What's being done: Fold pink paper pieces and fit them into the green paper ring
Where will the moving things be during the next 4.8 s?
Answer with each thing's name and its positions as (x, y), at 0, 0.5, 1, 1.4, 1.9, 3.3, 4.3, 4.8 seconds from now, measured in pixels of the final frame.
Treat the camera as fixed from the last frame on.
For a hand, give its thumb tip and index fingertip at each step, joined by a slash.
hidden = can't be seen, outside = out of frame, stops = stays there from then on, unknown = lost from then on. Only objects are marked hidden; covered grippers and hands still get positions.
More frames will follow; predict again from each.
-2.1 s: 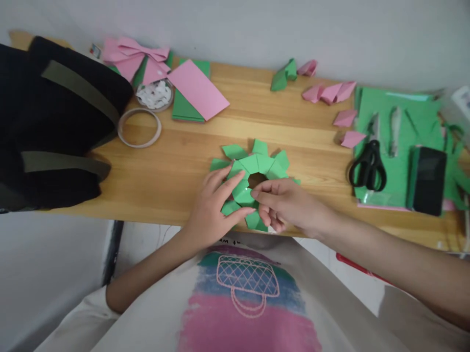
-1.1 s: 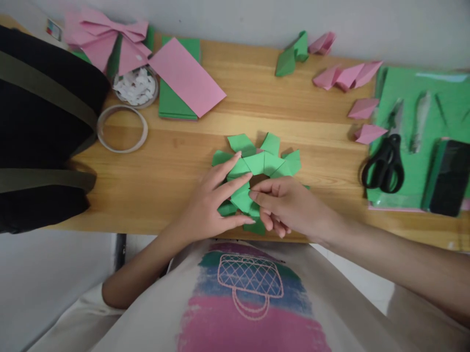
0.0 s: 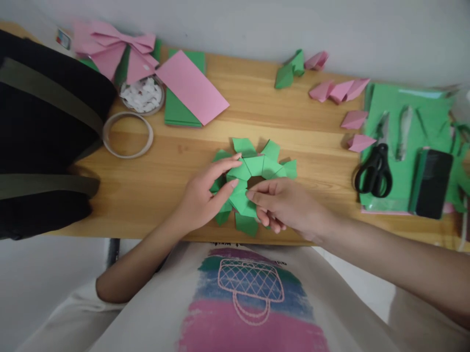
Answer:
left hand: (237, 181)/(245, 164) (237, 173)/(243, 157) (242, 170)/(247, 157) (243, 174)/(249, 160) (244, 180)/(251, 160) (244, 184)/(250, 158) (227, 194)/(226, 204) (230, 197)/(226, 203)
right hand: (248, 195)/(254, 209) (252, 201)/(252, 210) (248, 199)/(253, 211) (248, 200)/(257, 211) (246, 196)/(250, 208) (239, 195)/(242, 199) (230, 199)/(243, 209) (232, 198)/(244, 209)

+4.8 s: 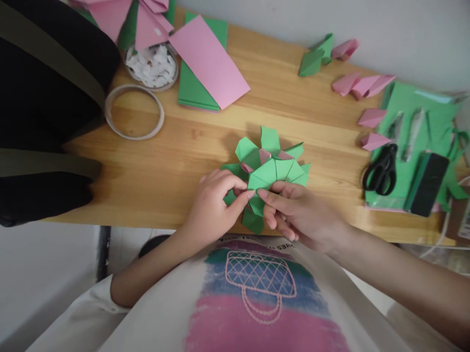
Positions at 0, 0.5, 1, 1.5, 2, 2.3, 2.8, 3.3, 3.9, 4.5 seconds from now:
left hand: (249, 190)/(244, 195) (254, 186)/(234, 194) (255, 184)/(236, 193) (254, 182)/(235, 193) (251, 176)/(235, 197) (254, 178)/(236, 197) (256, 177)/(236, 191) (265, 185)/(237, 195) (264, 182)/(235, 193) (251, 177)/(240, 186)
right hand: (252, 190)/(266, 202) (256, 191)/(263, 202) (260, 210)/(263, 201) (267, 210)/(270, 198) (272, 212)/(279, 204) (272, 210)/(277, 204) (270, 216)/(268, 201) (268, 210)/(270, 209) (275, 227)/(248, 200) (276, 209)/(273, 197)

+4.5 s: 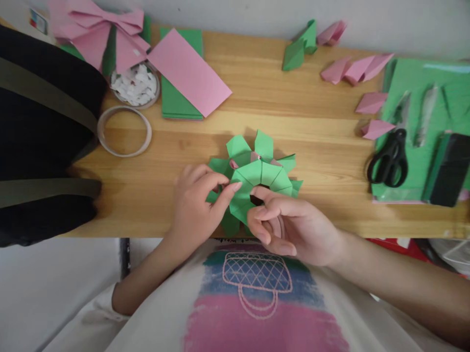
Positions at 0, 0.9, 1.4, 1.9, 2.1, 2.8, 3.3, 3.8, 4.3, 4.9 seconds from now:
green paper ring with pink inserts: (258, 187) (257, 188) (259, 195) (255, 194) (260, 193) (267, 161) (255, 167) (324, 244) (459, 211) hidden
left hand: (237, 183)/(228, 192) (243, 182)/(229, 188) (261, 224)/(258, 178) (275, 216)/(266, 167) (275, 218)/(268, 167) (251, 171)/(244, 122) (232, 160)/(261, 168) (266, 226)/(298, 192) unknown
right hand: (257, 217)/(257, 203) (262, 221)/(236, 194) (316, 195)/(312, 187) (306, 192)/(296, 178) (307, 188)/(296, 174) (303, 154)/(292, 148) unknown

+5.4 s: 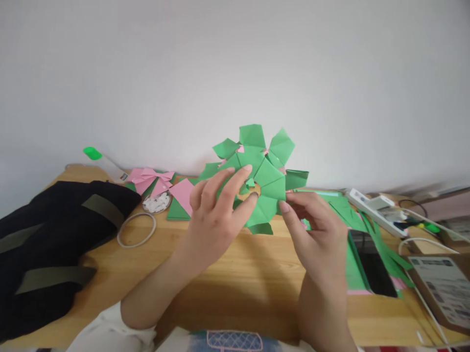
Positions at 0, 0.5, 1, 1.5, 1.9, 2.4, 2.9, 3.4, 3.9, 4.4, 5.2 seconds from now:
green paper ring with pink inserts: (253, 183) (264, 194) (262, 192) (257, 187) (253, 179) (252, 179) (249, 185) (248, 196) (250, 199) (254, 210) (253, 207)
left hand: (243, 201)/(256, 196) (246, 235)/(264, 204) (256, 203)/(255, 207) (261, 213)/(254, 217) (265, 223)/(266, 209) (268, 227)/(252, 214) (245, 220)/(247, 207) (238, 225)/(239, 221) (229, 225)/(239, 224) (263, 241)/(242, 231) (262, 237)/(244, 229)
right hand: (284, 205)/(282, 201) (283, 205)/(283, 198) (284, 209)/(277, 199) (284, 216)/(271, 199) (284, 217)/(274, 198) (277, 217)/(268, 197) (264, 220)/(259, 219) (290, 216)/(286, 214) (279, 207)/(274, 209) (280, 210)/(276, 211) (280, 217)/(270, 208)

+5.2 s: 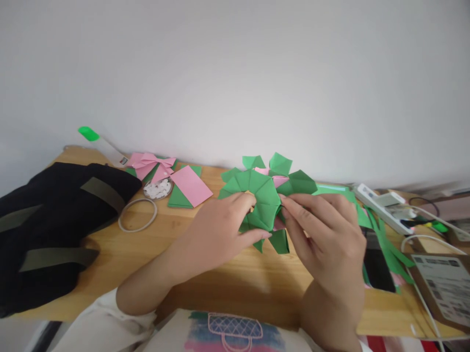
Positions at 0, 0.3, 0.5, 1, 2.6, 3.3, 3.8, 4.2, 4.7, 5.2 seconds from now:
green paper ring with pink inserts: (258, 198) (256, 192) (254, 187) (253, 184) (240, 237) stops
left hand: (267, 230)/(248, 221) (262, 224)/(248, 216) (261, 220)/(250, 213) (262, 218)/(251, 215) (210, 242)/(209, 236) (224, 236)/(212, 234) (226, 239)/(216, 232) (223, 234)/(219, 227) (218, 232)/(221, 227) (262, 255)/(256, 218)
right hand: (288, 211)/(278, 200) (286, 208)/(280, 205) (285, 205)/(281, 208) (288, 203)/(286, 206) (338, 214)/(317, 210) (260, 232)/(260, 250) (256, 234)/(258, 247) (257, 233)/(260, 249) (262, 238)/(259, 245) (276, 237)/(271, 238)

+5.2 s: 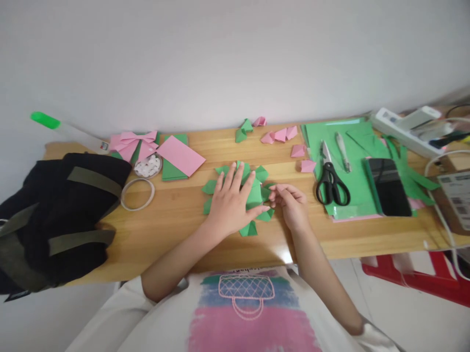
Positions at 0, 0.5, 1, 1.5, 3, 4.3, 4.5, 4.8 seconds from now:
right hand: (276, 187)/(272, 190) (277, 185)/(272, 189) (283, 181)/(276, 204) (396, 175)/(409, 172) (375, 179)/(413, 175) (395, 215)/(410, 198) (394, 211)/(413, 194) (395, 214)/(414, 198)

